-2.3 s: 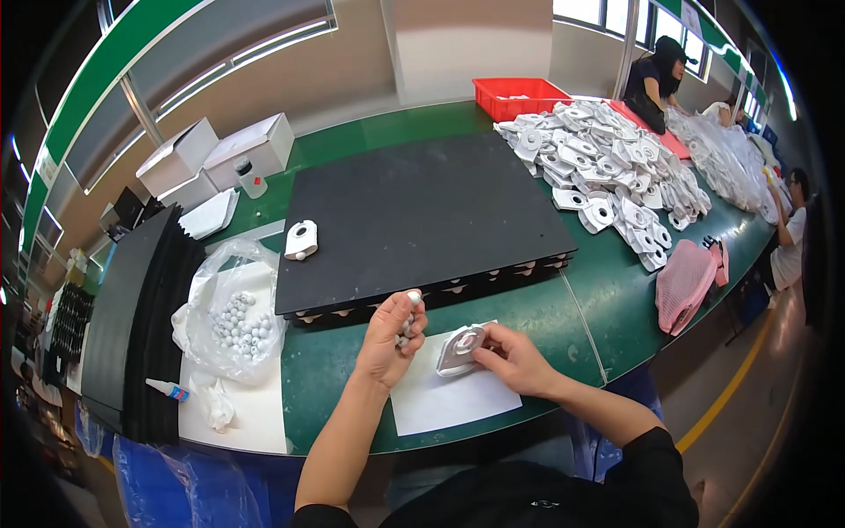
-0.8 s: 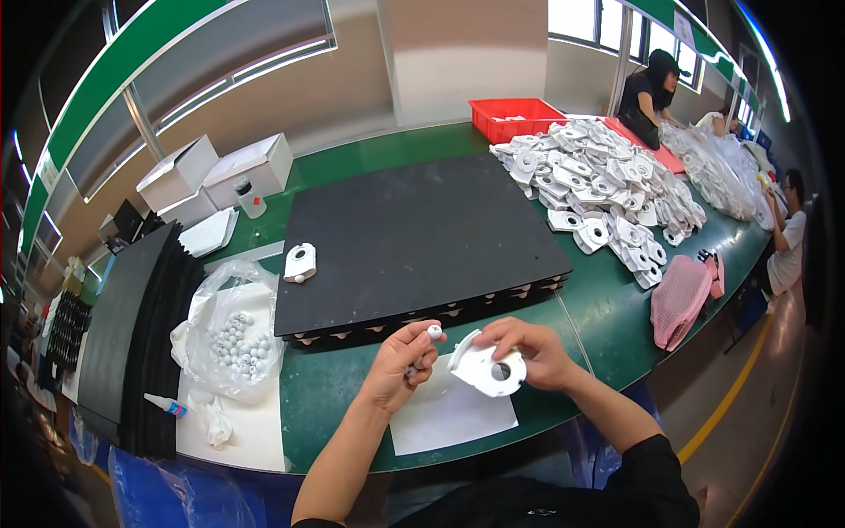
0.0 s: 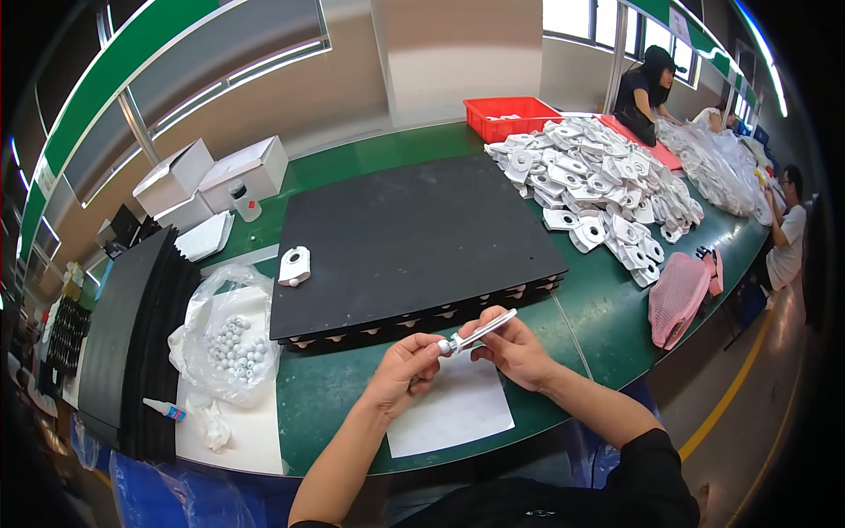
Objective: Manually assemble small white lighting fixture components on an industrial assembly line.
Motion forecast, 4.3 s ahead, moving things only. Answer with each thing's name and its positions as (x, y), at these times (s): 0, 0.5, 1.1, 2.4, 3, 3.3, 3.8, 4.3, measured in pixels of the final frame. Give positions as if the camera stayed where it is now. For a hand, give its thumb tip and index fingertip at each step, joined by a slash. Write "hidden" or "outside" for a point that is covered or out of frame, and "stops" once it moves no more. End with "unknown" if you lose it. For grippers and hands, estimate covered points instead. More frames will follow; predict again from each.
white plastic plate with round hole: (483, 330) (484, 334) (371, 263) (324, 257) stops
white plastic plate with round hole: (589, 232) (589, 232) (589, 232) (592, 325) (460, 372) (441, 381) (445, 384) (479, 351)
small white ball cap: (445, 347) (448, 350) (376, 299) (326, 274) stops
small white ball cap: hidden hidden hidden (430, 343) (417, 327) (413, 327) (417, 328) (424, 333)
left hand: (438, 347)/(442, 344) (440, 348)/(445, 352) (379, 315)/(412, 337) (419, 335)/(432, 331) (412, 329)/(419, 325) (410, 328)/(416, 325) (414, 332)/(415, 317) (417, 333)/(425, 333)
right hand: (485, 332)/(485, 327) (485, 335)/(484, 328) (391, 270)/(388, 254) (587, 350)/(598, 314) (481, 375)/(477, 370) (460, 380)/(457, 372) (463, 381)/(458, 373) (481, 356)/(472, 352)

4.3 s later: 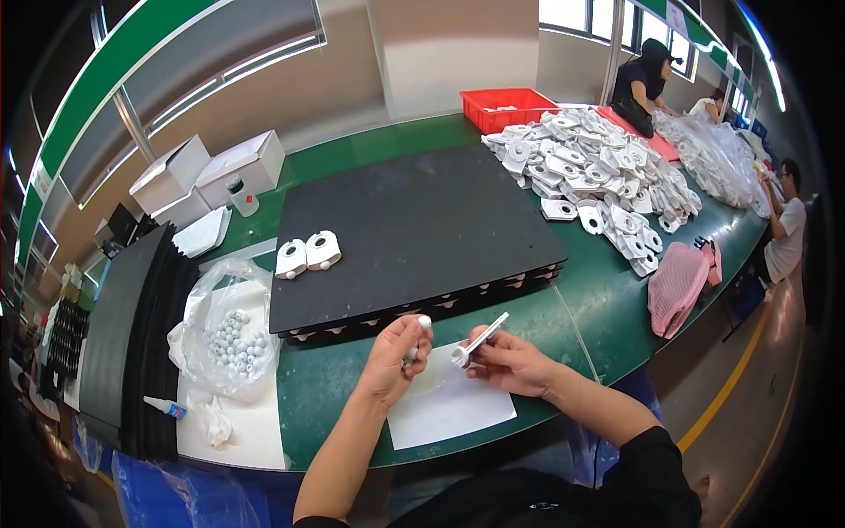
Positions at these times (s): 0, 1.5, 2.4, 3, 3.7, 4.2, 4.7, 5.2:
white plastic plate with round hole: (481, 339) (488, 315) (358, 233) stops
white plastic plate with round hole: (558, 210) (558, 210) (558, 210) (564, 215) (560, 354) (468, 361) (445, 374) (444, 381)
small white ball cap: (425, 322) (451, 337) (360, 251) stops
left hand: (418, 324)/(426, 324) (448, 348)/(445, 339) (420, 343)/(419, 320) (418, 320)/(428, 326) (424, 328)/(430, 325) (416, 321)/(423, 316) stops
right hand: (482, 346)/(473, 343) (488, 323)/(486, 311) (366, 229)/(371, 219) (574, 237)/(571, 225) (573, 356)/(553, 337) (490, 359)/(487, 352) (465, 373)/(462, 365) (464, 377)/(458, 367)

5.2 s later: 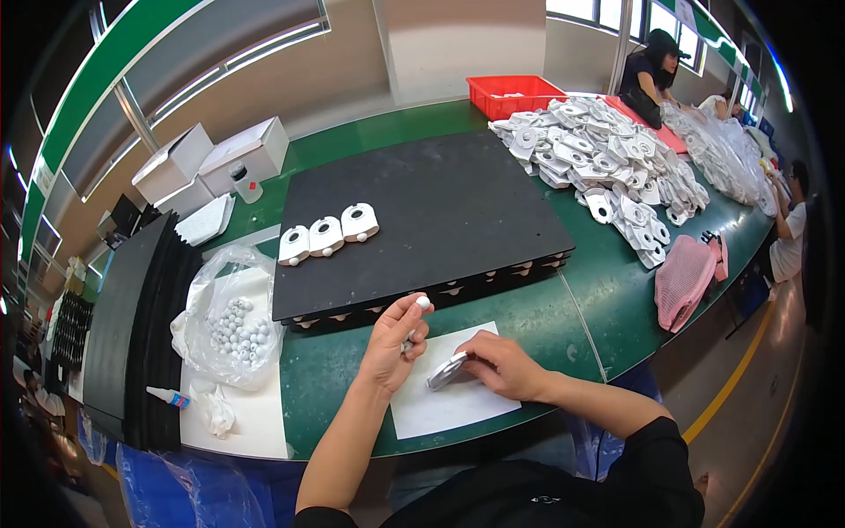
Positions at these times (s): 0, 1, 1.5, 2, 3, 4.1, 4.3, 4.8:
white plastic plate with round hole: (448, 370) (488, 346) (500, 294) (491, 303) (411, 206) (397, 217) stops
small white ball cap: (422, 302) (446, 321) (449, 321) (452, 324) (417, 229) (399, 234) stops
left hand: (417, 306)/(424, 298) (443, 328)/(447, 312) (444, 323)/(449, 318) (448, 328)/(451, 319) (410, 302)/(425, 303) (388, 333)/(398, 336) (390, 333)/(396, 331) (399, 322)/(411, 323)
right hand: (468, 365)/(462, 356) (502, 347)/(503, 344) (499, 305)/(493, 292) (491, 314)/(485, 303) (422, 204)/(423, 192) (594, 119)/(602, 116) (590, 127)/(592, 128) (579, 153)/(578, 149)

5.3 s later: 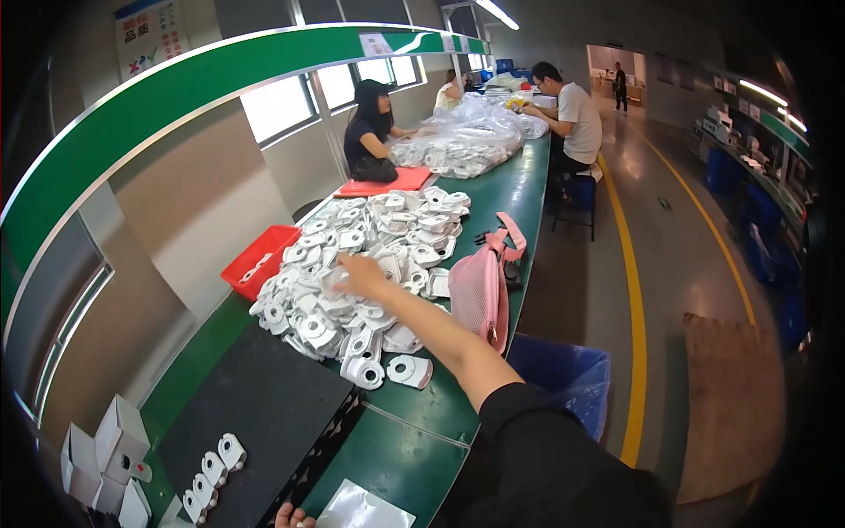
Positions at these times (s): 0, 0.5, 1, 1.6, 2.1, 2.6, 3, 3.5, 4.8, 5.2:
white plastic plate with round hole: (409, 371) (379, 377) (411, 422) (365, 501) (363, 505) (364, 516) (353, 481) (354, 503) (305, 495) (250, 424)
small white ball cap: hidden hidden (281, 516) (273, 511) (276, 510) (279, 507) (295, 509) (302, 509) (317, 522) (263, 433)
left hand: (298, 527)/(291, 504) (279, 510)/(297, 508) (279, 508)/(287, 502) (275, 508)/(281, 499) (281, 509)/(280, 500) (284, 507)/(286, 501) (300, 510)/(300, 500) (309, 511)/(306, 499) (336, 514)/(307, 496) (298, 506)/(297, 492)
right hand: (336, 287)/(343, 265) (369, 381)/(369, 373) (406, 439)/(398, 437) (355, 512)/(352, 509) (355, 514)/(351, 509) (361, 519)/(349, 516) (343, 493)/(338, 493) (366, 501)/(361, 506) (322, 491)/(305, 481) (252, 411)/(256, 402)

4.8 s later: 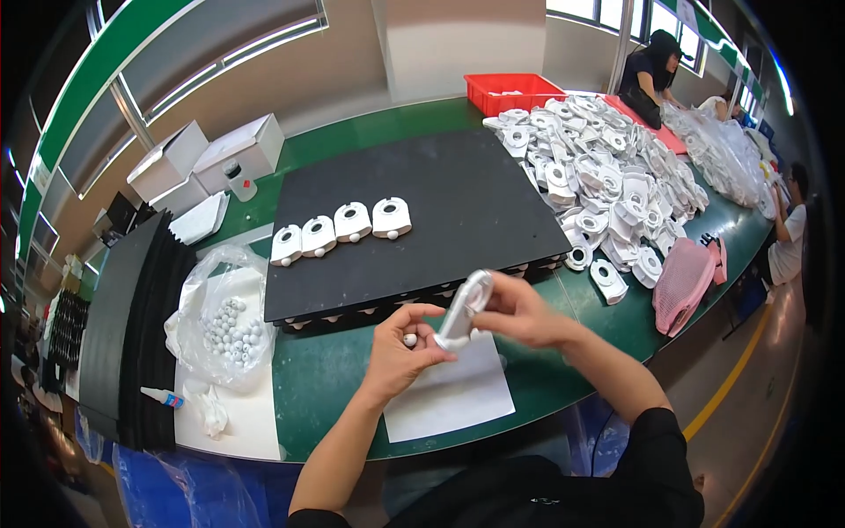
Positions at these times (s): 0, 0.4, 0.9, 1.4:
white plastic plate with round hole: (463, 310) (432, 206) stops
white plastic plate with round hole: (607, 280) (607, 280) (607, 280) (602, 313)
handful of small white balls: (411, 339) (399, 348) (399, 355) hidden
small white ball cap: (446, 347) (438, 222) stops
left hand: (454, 351)/(442, 312) (419, 316)/(424, 301) (407, 308)/(420, 312) (396, 301)/(414, 304)
right hand: (475, 319)/(465, 297) (437, 197)/(442, 193) (591, 250)/(596, 244) (617, 321)/(611, 301)

